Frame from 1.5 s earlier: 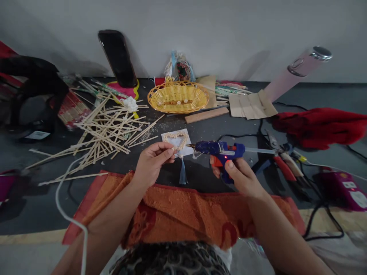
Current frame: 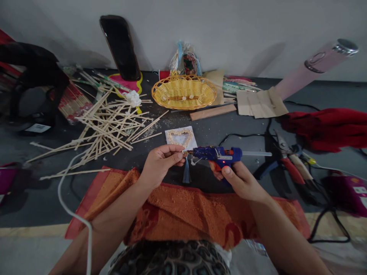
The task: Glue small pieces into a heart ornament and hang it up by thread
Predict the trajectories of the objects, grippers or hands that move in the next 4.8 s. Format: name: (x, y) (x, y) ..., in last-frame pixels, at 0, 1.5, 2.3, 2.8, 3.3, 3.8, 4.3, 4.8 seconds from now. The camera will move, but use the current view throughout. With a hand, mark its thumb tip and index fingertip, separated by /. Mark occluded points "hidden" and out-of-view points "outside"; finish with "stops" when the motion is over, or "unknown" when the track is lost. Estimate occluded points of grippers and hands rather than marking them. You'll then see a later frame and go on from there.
blue hot glue gun: (221, 156) (222, 155) (248, 132) (242, 119) stops
small pale wooden bead piece: (184, 152) (183, 152) (184, 153) (184, 155) (190, 163) (191, 163) (186, 153) (186, 152)
left hand: (183, 153)/(183, 150) (183, 154)/(183, 150) (185, 155)/(177, 146) (186, 157)/(177, 146) (191, 165)/(186, 148) (192, 163)/(189, 145) (182, 159)/(185, 155) (182, 156)/(186, 154)
right hand: (223, 168)/(215, 172) (223, 167)/(215, 171) (254, 132)/(242, 137) (250, 110)/(249, 121) (194, 172)/(191, 161) (195, 167)/(191, 164) (194, 155)/(192, 154) (191, 155)/(188, 153)

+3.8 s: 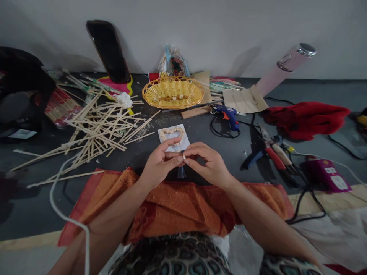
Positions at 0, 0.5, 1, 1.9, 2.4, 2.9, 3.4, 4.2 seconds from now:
small pale wooden bead piece: (183, 157) (179, 150) stops
left hand: (184, 157)/(181, 141) (176, 155)/(178, 151) (176, 152)/(179, 150) stops
right hand: (188, 160)/(184, 157) (187, 150)/(185, 150) (184, 151)/(181, 149) stops

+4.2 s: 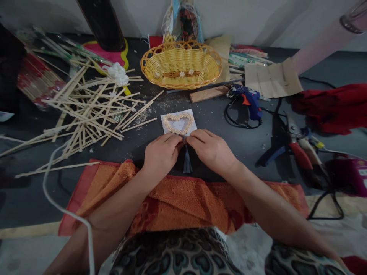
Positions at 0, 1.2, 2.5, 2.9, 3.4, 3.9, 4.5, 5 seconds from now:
left hand: (179, 143)/(183, 142) (180, 144)/(182, 143) (181, 156)/(192, 153) (182, 137)/(183, 136) (182, 133)/(181, 130) (180, 141)/(180, 142) (187, 161)/(189, 160) (181, 147)/(181, 146)
right hand: (191, 143)/(186, 143) (196, 149)/(194, 149) (208, 141)/(205, 145) (213, 140)/(209, 143) (206, 143)/(200, 140) (215, 135)/(208, 134) (209, 136)/(203, 135) (197, 139)/(195, 140)

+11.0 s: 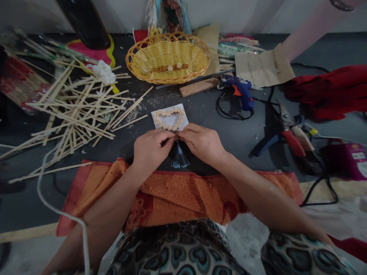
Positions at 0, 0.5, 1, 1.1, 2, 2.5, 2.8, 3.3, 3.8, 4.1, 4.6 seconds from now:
white paper square: (170, 120) (170, 120) (170, 120) (170, 120) (170, 120) (170, 120) (170, 120) (170, 120) (170, 120) (170, 120) (174, 130)
left hand: (173, 138)/(177, 138) (172, 139)/(175, 136) (171, 140)/(175, 137) (171, 140)/(175, 137) (174, 138)/(177, 138) (173, 139)/(175, 138) (169, 140)/(171, 138) (173, 164)/(180, 161) (174, 182)/(183, 179) (155, 140)/(159, 132) (153, 132)/(155, 112)
right hand: (181, 136)/(178, 137) (182, 137)/(177, 135) (181, 137)/(175, 135) (182, 137)/(175, 135) (185, 142)/(178, 139) (190, 137)/(182, 135) (186, 147)/(188, 144) (196, 166)/(185, 158) (201, 176)/(187, 169) (201, 137)/(191, 133) (172, 117)/(166, 115)

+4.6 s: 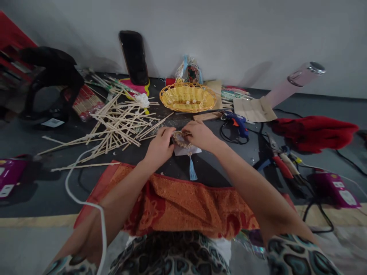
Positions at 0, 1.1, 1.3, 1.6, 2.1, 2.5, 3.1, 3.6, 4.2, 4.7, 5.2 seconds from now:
wooden heart ornament with blue tassel: (181, 140) (188, 143) (189, 145) (192, 151) (194, 155) (194, 157) (191, 146) (186, 142) (191, 144) (192, 147) (192, 149)
white paper square: (186, 146) (188, 143) (189, 145) (191, 149) (193, 152) (193, 153) (190, 147) (184, 147) (188, 151) (183, 154) (183, 157)
small pale wooden bead piece: (190, 154) (186, 157) (187, 159) (188, 163) (190, 167) (189, 164) (187, 160) (185, 157) (194, 160) (194, 161) (195, 164)
left hand: (172, 145)/(176, 130) (184, 142)/(179, 127) (185, 144)/(181, 129) (188, 149)/(186, 132) (190, 152)/(190, 135) (191, 153)/(189, 137) (186, 144)/(184, 131) (184, 141)/(179, 131) (182, 141)/(183, 134) (182, 141)/(183, 137) (182, 140)/(182, 141)
right hand: (187, 135)/(182, 133) (203, 136)/(199, 130) (203, 137)/(197, 138) (202, 137)/(198, 142) (198, 143)/(192, 141) (196, 143)/(193, 146) (207, 130)/(200, 129) (197, 140)/(196, 134) (204, 137)/(199, 134) (202, 138)/(198, 136) (201, 139)/(196, 136)

